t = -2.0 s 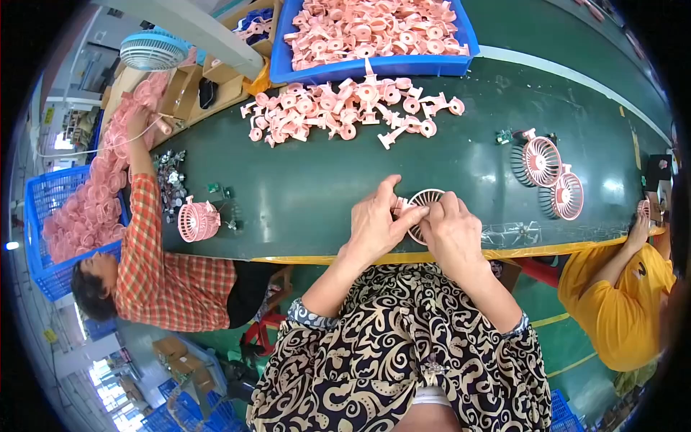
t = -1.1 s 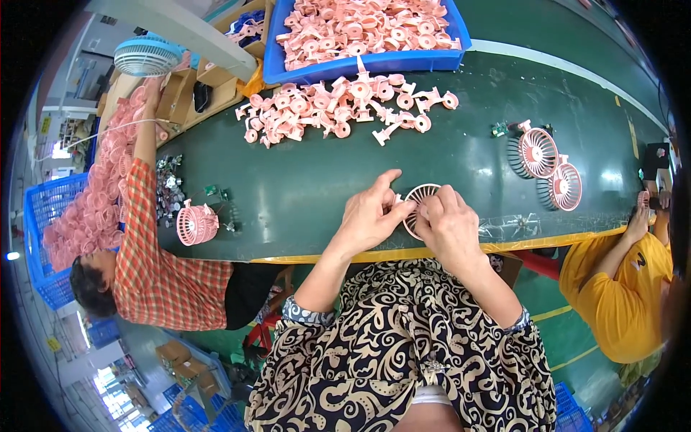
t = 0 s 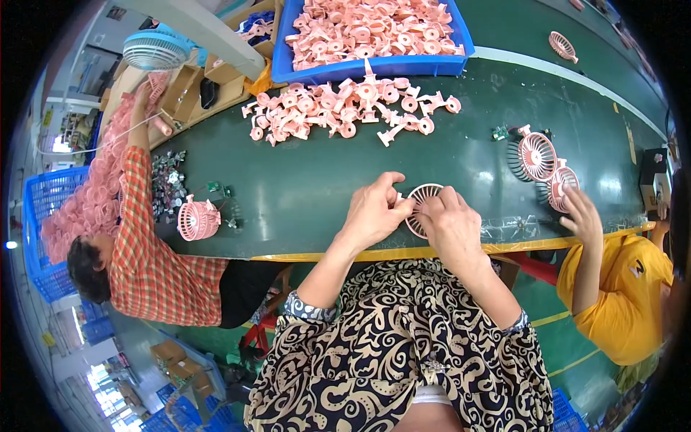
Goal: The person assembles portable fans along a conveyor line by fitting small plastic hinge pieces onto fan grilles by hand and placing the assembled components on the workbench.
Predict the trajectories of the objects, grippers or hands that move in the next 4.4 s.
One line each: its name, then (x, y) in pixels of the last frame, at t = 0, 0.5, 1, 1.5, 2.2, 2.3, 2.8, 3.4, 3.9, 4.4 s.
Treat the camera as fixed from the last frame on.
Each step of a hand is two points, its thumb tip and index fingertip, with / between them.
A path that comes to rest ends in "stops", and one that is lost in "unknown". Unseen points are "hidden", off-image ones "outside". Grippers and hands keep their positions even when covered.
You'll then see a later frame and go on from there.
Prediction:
pink fan grille: (429, 211) (505, 163) (562, 147) stops
pink fan grille: (195, 220) (195, 220) (233, 202) (324, 181) (305, 178) (313, 178) (434, 196) (433, 199) (433, 201) (407, 193)
pink plastic hinge piece: (416, 206) (494, 155) (558, 136) stops
pink plastic hinge piece: hidden hidden (442, 106) (439, 106) (477, 148) (475, 150) (489, 158) (485, 158) (420, 204) (444, 178)
left hand: (411, 202)/(400, 179) (235, 171)/(220, 167) (200, 211)/(217, 201) (313, 209)/(288, 173) (317, 194)/(271, 155) (328, 197)/(277, 154) (424, 222)/(413, 163) (397, 203)/(393, 194) (395, 203)/(394, 201) (376, 200)/(370, 191)
right hand: (421, 215)/(434, 213) (499, 184)/(508, 170) (499, 146)/(506, 136) (447, 121)/(445, 105) (475, 165)/(482, 164) (474, 168)/(481, 166) (478, 166)/(487, 165) (487, 169)/(496, 158) (434, 208)/(437, 195) (397, 208)/(402, 201)

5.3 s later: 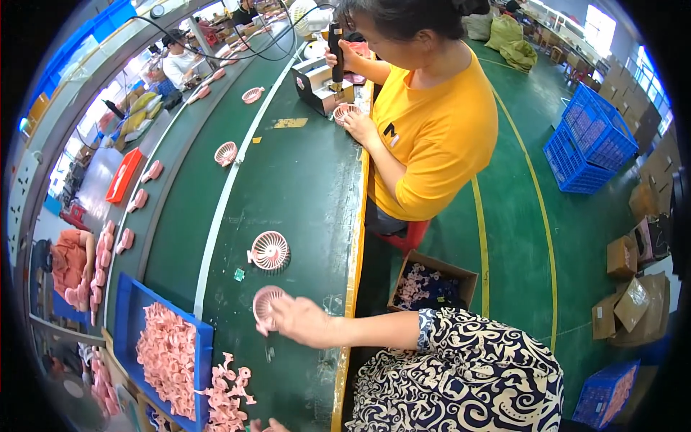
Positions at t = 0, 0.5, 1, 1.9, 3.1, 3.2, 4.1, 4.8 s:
pink fan grille: (271, 308) (270, 278) stops
pink fan grille: hidden hidden hidden (275, 402) (295, 388) (295, 387) (304, 379) (301, 383)
pink plastic hinge piece: (266, 319) (263, 286) stops
pink plastic hinge piece: hidden hidden hidden hidden (230, 362) (230, 362) (254, 345) (288, 327)
left hand: (271, 418)/(252, 424) (264, 429)/outside outside (292, 395)/(266, 401) (302, 409)/(274, 400) (301, 408)/(273, 399) (302, 407)/(294, 394) (301, 405)/(298, 404)
right hand: (286, 333)/(279, 316) (295, 348)/(293, 341) (294, 347)/(291, 341) (291, 348)/(289, 341) (279, 349)/(273, 342) (276, 351)/(269, 344) (264, 352)/(260, 344) (297, 329)/(289, 319)

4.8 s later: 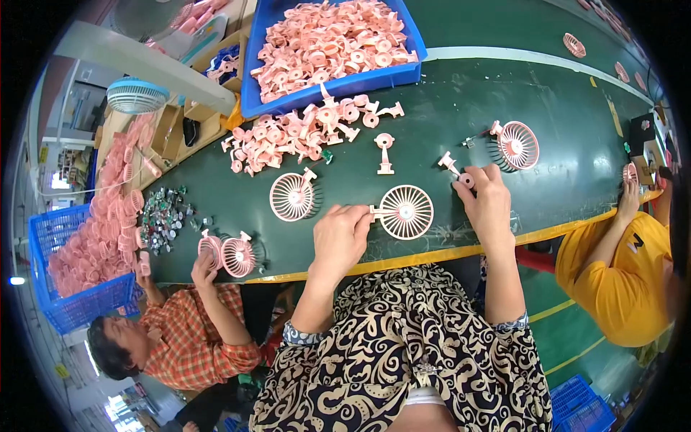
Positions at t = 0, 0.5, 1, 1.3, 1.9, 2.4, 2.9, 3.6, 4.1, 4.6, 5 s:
pink fan grille: (406, 212) (408, 214) (410, 214) (407, 215) (401, 209) (412, 214) (543, 156) stops
pink fan grille: (292, 197) (292, 197) (292, 197) (292, 197) (292, 197) hidden hidden (312, 181) (353, 195) (364, 192) (361, 187)
pink plastic hinge piece: (456, 171) (392, 216) (395, 214) (391, 217) hidden hidden (534, 145) stops
pink plastic hinge piece: (384, 153) (384, 153) (384, 153) (384, 153) (384, 153) (384, 153) (384, 153) (371, 142) (425, 118) (419, 150) (431, 152)
left hand: (370, 216)/(366, 211) (368, 219)/(368, 216) (380, 211)/(372, 210) (383, 213)/(368, 196) (381, 208)/(363, 187) (363, 196)/(352, 180) (280, 175)/(259, 168) (292, 193)/(282, 190) (332, 217)/(332, 204) (345, 217)/(353, 172) (344, 200)/(333, 165)
right hand: (461, 183)/(468, 171) (407, 221)/(410, 211) (406, 219)/(410, 215) (400, 230)/(403, 214) (390, 243)/(389, 214) (375, 233)/(383, 210) (419, 154)/(438, 152) (355, 151)/(379, 141) (410, 131)/(414, 114) (413, 172)/(416, 158) (417, 173)/(420, 156)

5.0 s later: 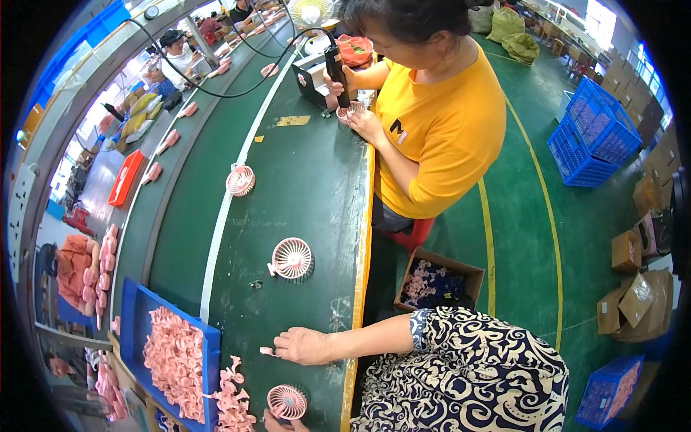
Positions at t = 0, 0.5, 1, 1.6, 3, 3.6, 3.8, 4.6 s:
pink fan grille: (286, 402) (287, 395) (295, 397) (300, 393) (305, 384) (308, 379) (308, 379) (259, 279)
pink plastic hinge piece: (270, 351) (271, 343) (276, 339) (284, 347) (303, 394) (306, 388) (296, 371) (254, 278)
left hand: (295, 415)/(267, 409) (294, 414)/(289, 414) (303, 416)/(298, 413) (307, 415)/(303, 412) (306, 406)/(307, 405) (299, 398)/(295, 400) (299, 396)/(283, 403) outside
right hand: (290, 358)/(277, 351) (288, 344)/(289, 341) (284, 343)/(283, 335) (285, 341)/(280, 335) (307, 383)/(297, 380) (311, 381)/(308, 378) (311, 385)/(307, 383) (268, 330)/(257, 320)

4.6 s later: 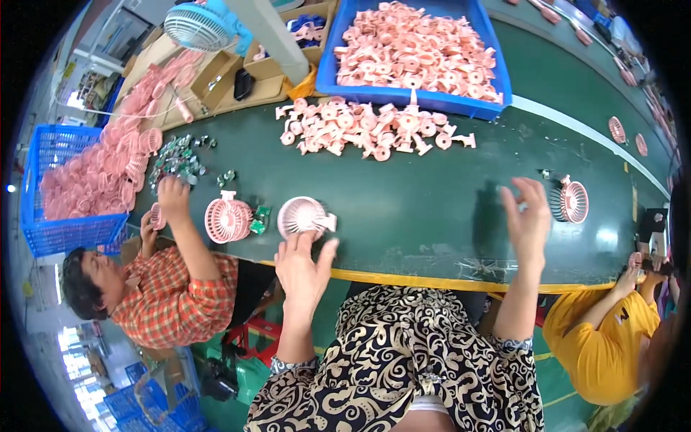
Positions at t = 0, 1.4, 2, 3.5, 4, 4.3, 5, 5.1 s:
pink fan grille: (302, 219) (413, 243) (412, 244) (422, 241) (563, 209) stops
pink fan grille: (226, 219) (226, 219) (226, 219) (226, 219) (238, 216) (324, 185) (359, 190) (359, 192)
pink fan grille: hidden hidden hidden hidden (242, 217) (326, 188) (355, 188) (354, 189)
pink fan grille: hidden hidden hidden hidden (248, 218) (329, 190) (358, 193) (357, 194)
pink plastic hinge piece: (458, 139) (485, 219) (401, 245) (405, 237) (555, 200) stops
left hand: (336, 245)/(317, 236) (372, 241)/(372, 234) (374, 238)/(374, 237) (364, 217)/(353, 203) (209, 225)/(221, 213) (300, 232)/(310, 224) (371, 213)/(334, 160) (368, 216)/(335, 162)
right hand: (509, 191)/(518, 179) (487, 227)/(494, 214) (409, 252)/(415, 239) (418, 266)/(425, 238) (520, 214)/(530, 203) (474, 171)/(479, 160) (444, 142)/(445, 128) (454, 146)/(456, 134)

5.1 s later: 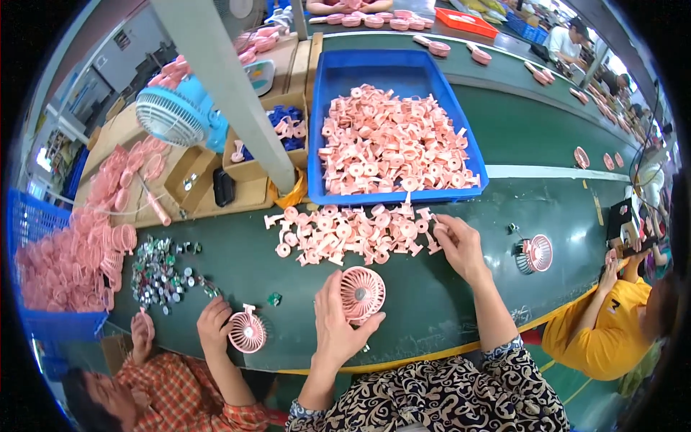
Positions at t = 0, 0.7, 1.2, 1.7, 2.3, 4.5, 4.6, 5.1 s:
pink fan grille: (361, 293) (399, 308) (434, 314) (430, 311) (435, 314) (543, 247) stops
pink fan grille: (362, 296) (354, 291) (354, 291) (354, 291) (354, 291) (429, 307) stops
pink fan grille: (363, 298) hidden hidden hidden hidden (353, 288) stops
pink plastic hinge piece: (433, 229) (464, 262) (469, 266) (458, 282) (426, 318) (537, 241) (537, 241) hidden
pink plastic hinge piece: hidden (430, 242) (430, 242) (430, 242) (430, 242) (461, 261) (459, 259) (463, 273)
left hand: (375, 315)/(338, 273) (411, 327)/(382, 286) (416, 335)/(409, 302) (402, 324)/(396, 314) (403, 323)/(401, 321) (426, 329)/(411, 289) (426, 331)/(415, 292) (400, 321)/(395, 311)
right hand: (438, 232)/(438, 219) (466, 277)/(470, 271) (476, 276)/(480, 263) (466, 292)/(471, 277) (434, 318)/(437, 309) (462, 251)/(462, 240) (464, 253)/(463, 242) (464, 279)/(469, 265)

